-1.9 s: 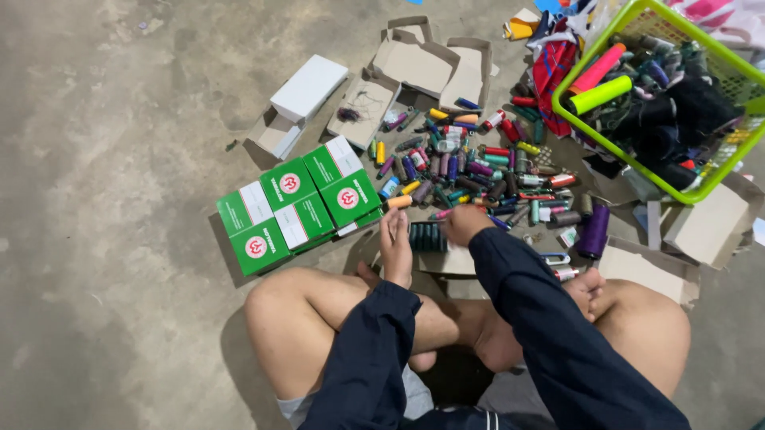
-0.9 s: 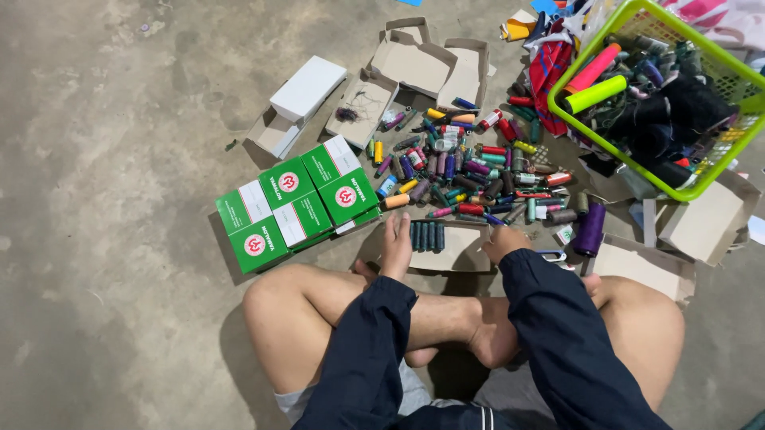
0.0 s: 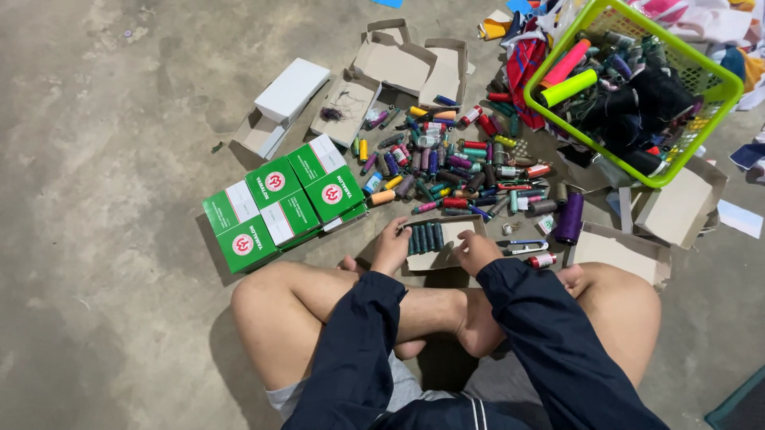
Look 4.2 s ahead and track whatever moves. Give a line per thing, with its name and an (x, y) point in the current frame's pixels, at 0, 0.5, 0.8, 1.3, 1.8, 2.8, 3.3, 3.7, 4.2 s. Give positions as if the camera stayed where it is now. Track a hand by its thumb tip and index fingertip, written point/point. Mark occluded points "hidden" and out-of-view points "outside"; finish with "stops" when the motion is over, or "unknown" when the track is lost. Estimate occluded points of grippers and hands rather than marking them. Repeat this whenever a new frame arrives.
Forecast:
left hand: (409, 228)/(407, 219) (416, 226)/(413, 214) (428, 236)/(426, 207) (414, 244)/(419, 217) (408, 249)/(410, 218) (438, 248)/(444, 211) (423, 229)/(446, 211) (422, 231)/(425, 230) (430, 231)/(445, 231)
right hand: (458, 249)/(460, 236) (461, 231)/(464, 220) (472, 235)/(487, 222) (477, 244)/(487, 229) (477, 244)/(488, 228) (478, 249)/(487, 229) (474, 248)/(483, 224) (450, 283)/(442, 252) (510, 268)/(507, 248)

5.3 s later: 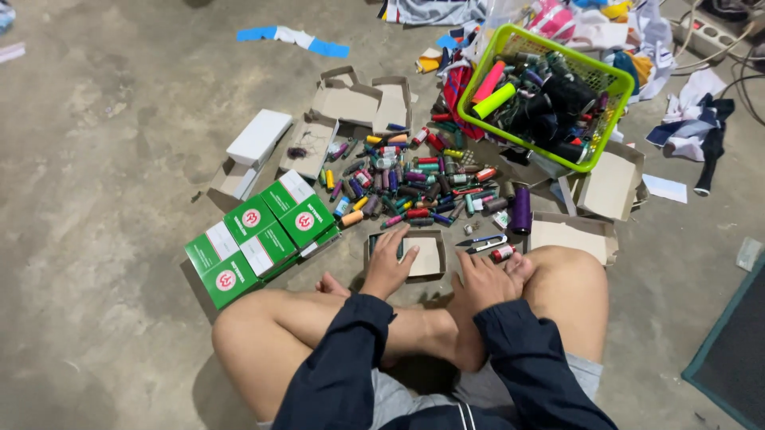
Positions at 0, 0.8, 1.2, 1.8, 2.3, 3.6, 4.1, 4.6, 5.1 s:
open cardboard tray of dark green spools: (409, 254) (406, 259) (413, 257) (424, 254) stops
dark green thread spool: hidden hidden hidden hidden hidden (475, 194) (434, 231) (419, 253) (418, 249)
left hand: (416, 248)/(409, 227) (374, 245)/(362, 237) (378, 257)/(371, 246) (395, 249)/(383, 239) (430, 221)/(431, 211) (417, 205)/(418, 200) (399, 255)/(399, 241) (423, 264)/(424, 236) (414, 248)/(415, 245)
right hand: (457, 273)/(459, 253) (456, 247)/(452, 238) (455, 243)/(452, 236) (480, 220)/(481, 211) (518, 193)/(518, 188) (485, 199)/(486, 190) (443, 236)/(443, 220) (430, 257)/(425, 244) (428, 251)/(423, 240)

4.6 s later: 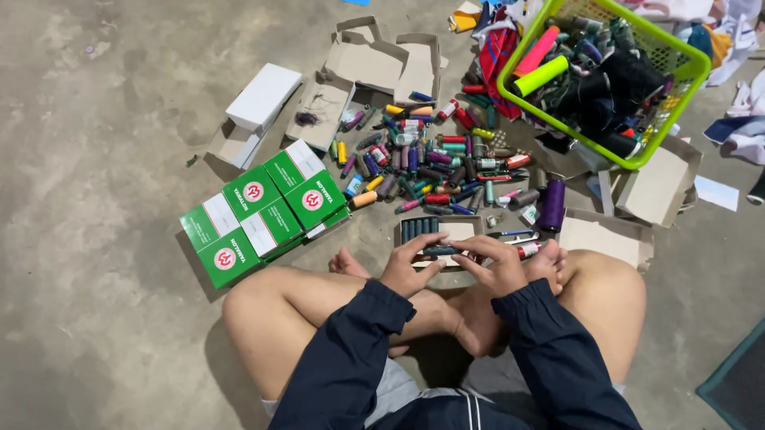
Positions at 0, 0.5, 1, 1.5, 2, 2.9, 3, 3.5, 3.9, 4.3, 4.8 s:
dark green thread spool: (441, 250) (441, 246) (452, 224) (500, 200) (469, 214) (449, 229) (451, 227) (453, 223) (454, 222) (443, 232) (434, 233)
left hand: (444, 262)/(449, 231) (436, 245)/(438, 242) (421, 231)/(424, 229) (398, 217)/(398, 215) (404, 214)/(407, 216) (408, 216)/(411, 213) (417, 220)/(416, 215) (439, 241)/(436, 221) (443, 254)/(442, 224) (437, 234)/(432, 213) (435, 241)/(435, 225)
right hand: (453, 256)/(450, 242) (451, 248)/(447, 236) (465, 231)/(465, 221) (514, 211)/(505, 210) (480, 224)/(484, 211) (462, 237)/(460, 223) (464, 236)/(461, 221) (468, 232)/(468, 217) (469, 232)/(471, 216) (459, 236)/(459, 225) (450, 237)/(449, 228)

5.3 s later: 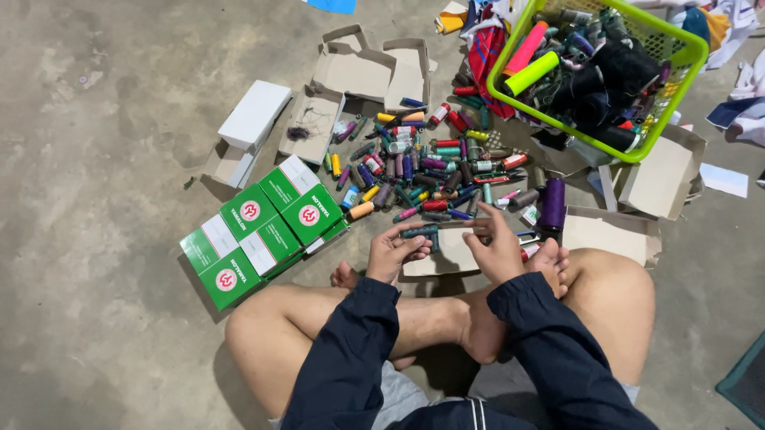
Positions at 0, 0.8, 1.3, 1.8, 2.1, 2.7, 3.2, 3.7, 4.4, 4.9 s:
red-handled thread snips: (491, 179) (485, 181) (507, 206) (447, 236) (448, 235) (450, 234) (454, 236) (454, 236) (485, 212) (489, 199)
right hand: (467, 235)/(478, 204) (482, 181)/(489, 181) (496, 205)/(502, 194) (465, 234)/(451, 245) (451, 230)/(449, 249) (453, 228)/(458, 248) (452, 229)/(457, 246) (450, 229)/(458, 241) (483, 208)/(479, 213) (446, 229)/(446, 215)

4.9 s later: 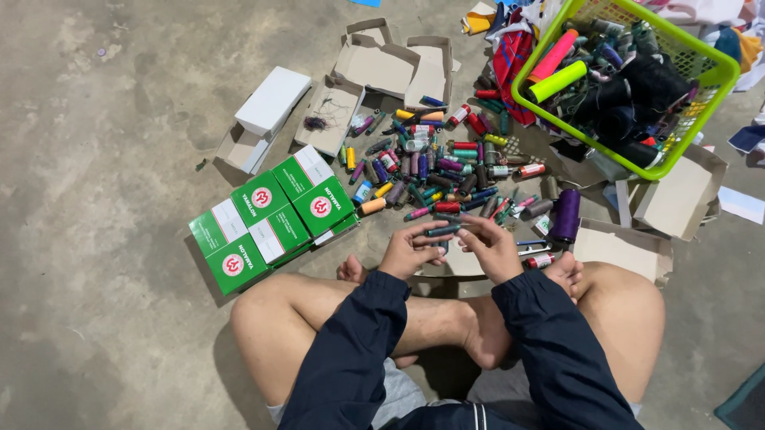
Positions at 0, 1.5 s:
dark green thread spool: (442, 231) (460, 241)
left hand: (446, 252)/(446, 223) (432, 224)/(438, 226)
right hand: (460, 231)/(460, 217) (462, 232)/(466, 237)

